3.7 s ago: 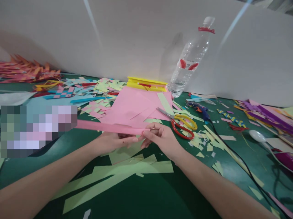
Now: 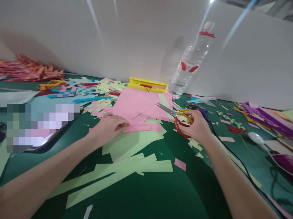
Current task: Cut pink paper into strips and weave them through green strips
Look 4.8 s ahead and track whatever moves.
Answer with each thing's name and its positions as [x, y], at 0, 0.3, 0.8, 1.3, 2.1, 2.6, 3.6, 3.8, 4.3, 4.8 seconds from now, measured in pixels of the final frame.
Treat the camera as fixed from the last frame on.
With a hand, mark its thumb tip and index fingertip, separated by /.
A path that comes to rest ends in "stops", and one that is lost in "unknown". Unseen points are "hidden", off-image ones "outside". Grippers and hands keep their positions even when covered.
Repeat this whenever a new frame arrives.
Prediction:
red and yellow scissors: [179, 117] [175, 125] [170, 131] [170, 131] [169, 131] [168, 132] [167, 133] stops
narrow pink paper strip: [124, 128] [124, 127] [119, 131] [119, 130] [119, 131] [119, 131] [118, 132] [118, 133] [132, 131] [132, 131]
left hand: [127, 126]/[128, 127] [132, 129]/[132, 122] [138, 144]/[148, 129] [139, 149]/[147, 129] [139, 149]/[147, 128] unknown
right hand: [177, 124]/[182, 115] [177, 133]/[176, 120] [174, 137]/[170, 126] [174, 138]/[168, 127] [173, 136]/[168, 126] [173, 138]/[167, 128] stops

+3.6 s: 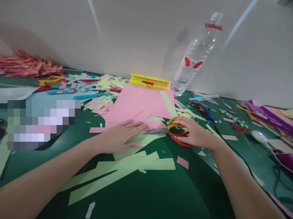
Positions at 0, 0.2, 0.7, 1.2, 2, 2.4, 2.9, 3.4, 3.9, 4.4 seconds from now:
narrow pink paper strip: [120, 129] [119, 130] [134, 129] stops
left hand: [141, 146]/[148, 125] [144, 147]/[150, 126] [139, 139]/[151, 127] [142, 145]/[151, 127] [136, 131]/[149, 129] [138, 133]/[150, 130] [139, 133]/[149, 129] [139, 132]/[150, 129] [140, 135]/[153, 131] [137, 131]/[150, 131]

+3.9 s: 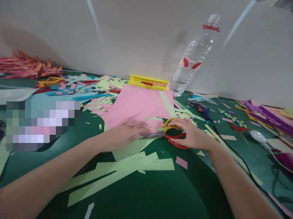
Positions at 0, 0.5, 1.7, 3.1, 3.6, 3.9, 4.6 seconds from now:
narrow pink paper strip: [134, 130] [134, 131] [135, 132] [138, 133] stops
left hand: [139, 135]/[152, 132] [137, 132]/[149, 132] [137, 132]/[150, 131] [130, 131]/[146, 133] [134, 132]/[146, 133] [138, 132]/[149, 131] [134, 134]/[148, 133]

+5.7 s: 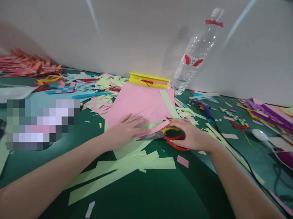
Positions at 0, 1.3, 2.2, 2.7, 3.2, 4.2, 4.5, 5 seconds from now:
left hand: [136, 133]/[150, 132] [138, 134]/[149, 133] [138, 133]/[149, 133] [138, 129]/[150, 125] [137, 131]/[146, 127] stops
right hand: [172, 142]/[164, 130] [170, 140]/[163, 126] [168, 141]/[159, 129] [175, 141]/[168, 131] [177, 142]/[170, 131] [175, 142]/[169, 132] [176, 142]/[170, 131] [173, 142]/[166, 132]

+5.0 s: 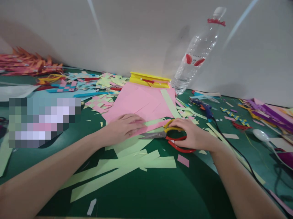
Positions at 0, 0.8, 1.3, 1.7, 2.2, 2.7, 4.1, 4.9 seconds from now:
red and yellow scissors: [167, 134] [168, 133] [166, 133] [165, 134] [162, 135] [161, 136] [167, 125] [180, 114]
narrow pink paper strip: [146, 129] [148, 132] [147, 134] [146, 134] [146, 134] [146, 135] [148, 132] [152, 131]
left hand: [138, 129]/[147, 126] [140, 132]/[151, 131] [141, 135]/[150, 133] [141, 134]/[150, 133] [142, 134]/[149, 133] [141, 134]/[150, 133] [137, 122]/[144, 120] [141, 136]/[147, 135]
right hand: [173, 141]/[167, 131] [176, 141]/[168, 131] [171, 141]/[165, 130] [170, 141]/[164, 131] [166, 143]/[161, 132] [166, 144]/[160, 134] [173, 132]/[168, 120] [184, 119]/[186, 112]

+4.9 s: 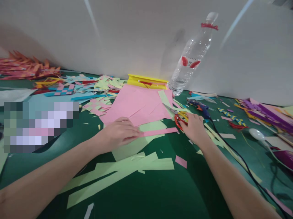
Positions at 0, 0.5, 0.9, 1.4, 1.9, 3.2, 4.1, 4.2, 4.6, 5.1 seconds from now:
red and yellow scissors: [178, 116] [178, 116] [183, 122] stops
narrow pink paper strip: [149, 133] [145, 141] [143, 140] stops
wide pink paper strip: hidden [145, 114] [143, 117] [143, 116] [146, 115] [172, 119] [163, 118] [166, 122] [173, 115] [177, 114]
left hand: [139, 138]/[145, 137] [137, 131]/[136, 133] [132, 124]/[134, 121] [129, 124]/[131, 120] [128, 119]/[129, 122] [136, 125]/[140, 122] [136, 123]/[136, 119] [137, 124]/[137, 120] [138, 125]/[136, 119] [138, 126]/[137, 126]
right hand: [181, 120]/[184, 113] [176, 118]/[174, 112] [160, 140]/[155, 130] [162, 137]/[157, 131] [160, 134]/[156, 129] [139, 124]/[139, 114] [138, 127]/[141, 114] [137, 126]/[140, 115] [143, 120]/[144, 119] [142, 121]/[144, 122]

